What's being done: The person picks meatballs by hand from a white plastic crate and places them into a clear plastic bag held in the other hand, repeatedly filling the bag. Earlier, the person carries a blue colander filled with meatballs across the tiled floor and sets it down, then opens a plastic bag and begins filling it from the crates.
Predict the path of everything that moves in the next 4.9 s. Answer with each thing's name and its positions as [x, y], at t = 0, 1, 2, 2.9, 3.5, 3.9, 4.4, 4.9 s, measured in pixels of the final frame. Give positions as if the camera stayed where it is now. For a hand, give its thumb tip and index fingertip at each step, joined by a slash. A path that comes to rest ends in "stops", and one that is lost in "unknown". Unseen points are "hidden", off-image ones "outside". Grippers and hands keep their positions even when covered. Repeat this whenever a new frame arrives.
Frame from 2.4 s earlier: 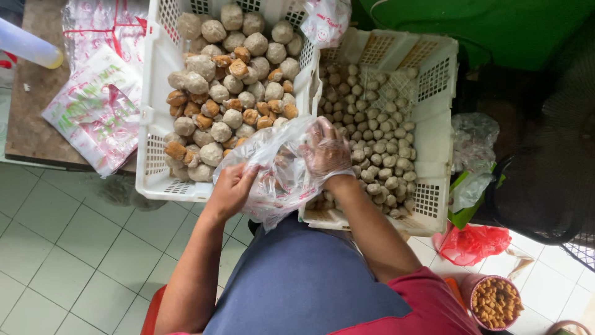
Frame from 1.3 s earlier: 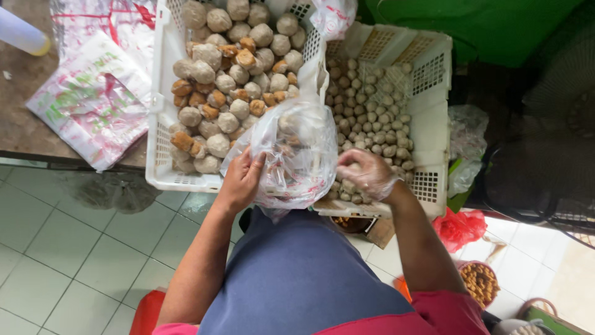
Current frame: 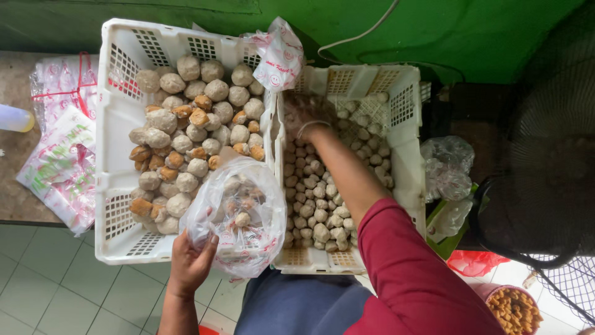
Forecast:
clear plastic bag with red print: [237, 217] [240, 202] [248, 208] [234, 226] [230, 230] [230, 228] [236, 221] [260, 194]
translucent squeeze bottle: [11, 118] [11, 118] [5, 110] [315, 137] [333, 172] [284, 142] [297, 148] [46, 101]
small grey meatball: [243, 220] hidden [256, 219] hidden hidden hidden [246, 216] [264, 203]
left hand: [216, 238]/[209, 212] [201, 251]/[174, 210] outside [319, 153]/[326, 135] [342, 185]/[351, 174] [296, 156]/[297, 148] [298, 158]/[314, 141] [73, 126]/[15, 97]
right hand: [285, 121]/[286, 100] [278, 219]/[283, 194] [275, 237]/[286, 222] [260, 241]/[266, 227] [259, 241]/[263, 231] [260, 242]/[265, 232] [269, 236]/[275, 224] [287, 225]/[293, 209]

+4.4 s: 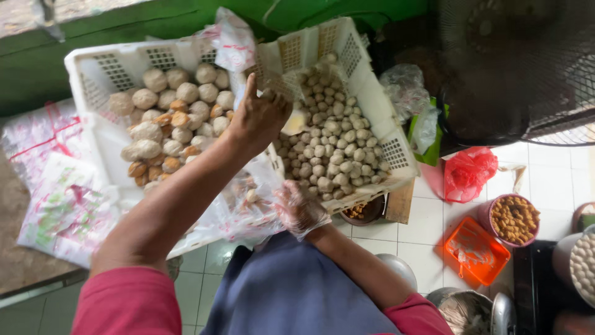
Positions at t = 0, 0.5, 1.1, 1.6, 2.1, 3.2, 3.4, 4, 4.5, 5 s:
clear plastic bag with red print: [244, 203] [256, 176] [269, 178] [245, 189] [235, 196] [236, 198] [237, 198] [237, 200] [239, 195] [238, 192]
translucent squeeze bottle: [274, 116] [21, 138] outside hidden hidden outside stops
small grey meatball: [251, 195] [262, 183] [259, 189] [255, 194] [250, 195] stops
left hand: [278, 123]/[286, 103] [67, 147]/[4, 135] outside [216, 212]/[161, 185] [207, 212]/[181, 198] [205, 212]/[187, 203] [206, 213]/[188, 205] [204, 213]/[188, 206] [206, 212]/[191, 204] [208, 208]/[193, 199]
right hand: [278, 206]/[279, 193] [290, 192]/[291, 176] [300, 192]/[300, 176] [291, 217]/[284, 186] [322, 119]/[300, 106] [265, 130]/[259, 111] [308, 168]/[308, 154] [294, 105]/[293, 103] [354, 161]/[352, 151] [336, 174]/[340, 174]

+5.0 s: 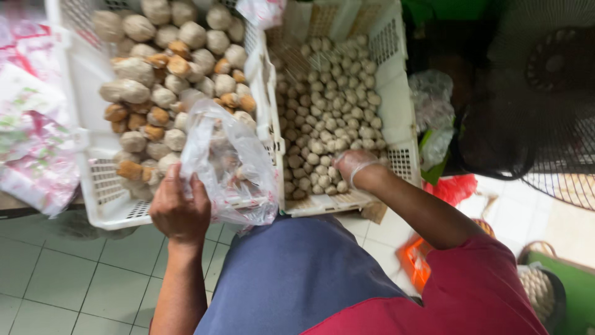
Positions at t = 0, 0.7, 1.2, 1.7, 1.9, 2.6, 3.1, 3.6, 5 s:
clear plastic bag with red print: [230, 166] [226, 167] [224, 169] [229, 165] [229, 165] [228, 162] [225, 174] [240, 171] [216, 164]
left hand: [192, 175]/[177, 162] [188, 176]/[173, 162] [187, 177]/[173, 165] [189, 179]/[175, 164] [195, 175]/[172, 155] [193, 176]/[186, 147] [190, 180]/[190, 164] [196, 172]/[196, 158] [153, 183]/[123, 161]
right hand: [333, 166]/[337, 166] [296, 65]/[299, 39] [321, 114]/[320, 99] [322, 133]/[341, 116] [295, 156]/[309, 138] [311, 164]/[323, 134] [240, 174]/[224, 158] [267, 184]/[267, 160] [270, 157]/[274, 134]

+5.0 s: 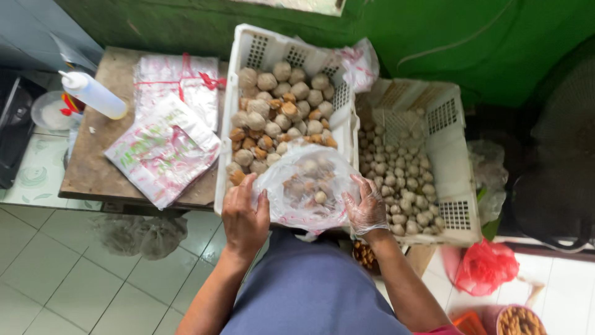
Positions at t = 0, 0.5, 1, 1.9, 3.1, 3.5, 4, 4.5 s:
small grey meatball: [321, 197] [323, 200] [322, 200] [321, 199] [303, 189] stops
left hand: [266, 194]/[254, 171] [283, 199]/[271, 172] [294, 203]/[276, 177] [258, 197]/[242, 175] [303, 198]/[290, 172] [288, 200]/[279, 177] [286, 199]/[277, 179] [283, 196]/[279, 177]
right hand: [345, 194]/[353, 175] [350, 223]/[360, 204] [341, 212]/[348, 195] [342, 201]/[347, 182] [351, 202]/[360, 185] [402, 197]/[402, 193] [375, 198]/[370, 192] [378, 194]/[376, 185]

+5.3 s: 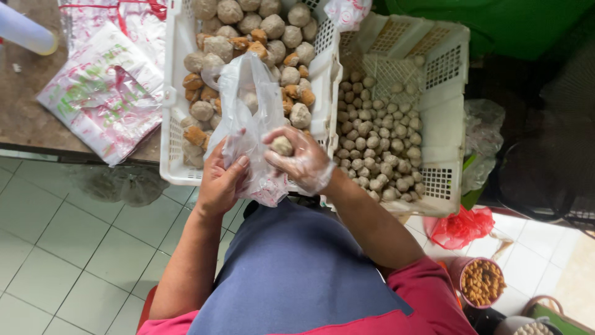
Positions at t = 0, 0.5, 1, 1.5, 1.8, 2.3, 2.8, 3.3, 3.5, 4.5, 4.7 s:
clear plastic bag with red print: [251, 130] [247, 137] [278, 149] [277, 139] [275, 139] [262, 150] [256, 152] [249, 147] [249, 150] [250, 143] [251, 145]
small grey meatball: [282, 146] [270, 121] [302, 151] [292, 147] [285, 156] [291, 160] hidden hidden hidden hidden hidden
left hand: [246, 161]/[244, 133] [253, 166]/[243, 128] [259, 159]/[263, 135] [250, 153]/[238, 130] [221, 147]/[215, 133] [199, 158]/[181, 120] [178, 145]/[182, 107] [167, 135]/[175, 97] [172, 150]/[178, 121] [293, 190]/[298, 179] [287, 196]/[298, 182]
right hand: [264, 157]/[264, 143] [254, 124]/[255, 109] [299, 165]/[306, 140] [319, 147]/[326, 139] [348, 136]/[332, 128] [330, 161]/[330, 151] [323, 192]/[326, 188] [323, 192]/[321, 183] [325, 188]/[321, 179] [324, 187]/[321, 181] [323, 179]/[322, 178]

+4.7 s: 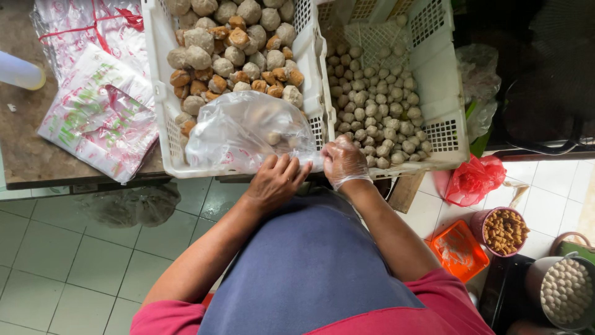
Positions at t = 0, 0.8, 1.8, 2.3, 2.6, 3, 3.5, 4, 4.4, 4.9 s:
clear plastic bag with red print: [251, 135] [260, 132] [275, 142] [281, 134] [277, 134] stops
left hand: [296, 177]/[304, 162] [251, 137]/[191, 112] [243, 134]/[250, 124] [272, 148]/[256, 121] [265, 152]/[249, 113] [254, 149]/[245, 110] [261, 151]/[250, 118] [257, 150]/[246, 116] [255, 150]/[244, 116] [249, 154]/[237, 121]
right hand: [327, 156]/[327, 155] [289, 142]/[282, 105] [307, 147]/[296, 134] [358, 107]/[354, 94] [356, 119]/[354, 118] [338, 136]/[332, 121] [377, 140]/[378, 135] [346, 144]/[343, 141] [330, 130]/[321, 117] [360, 117]/[354, 108]

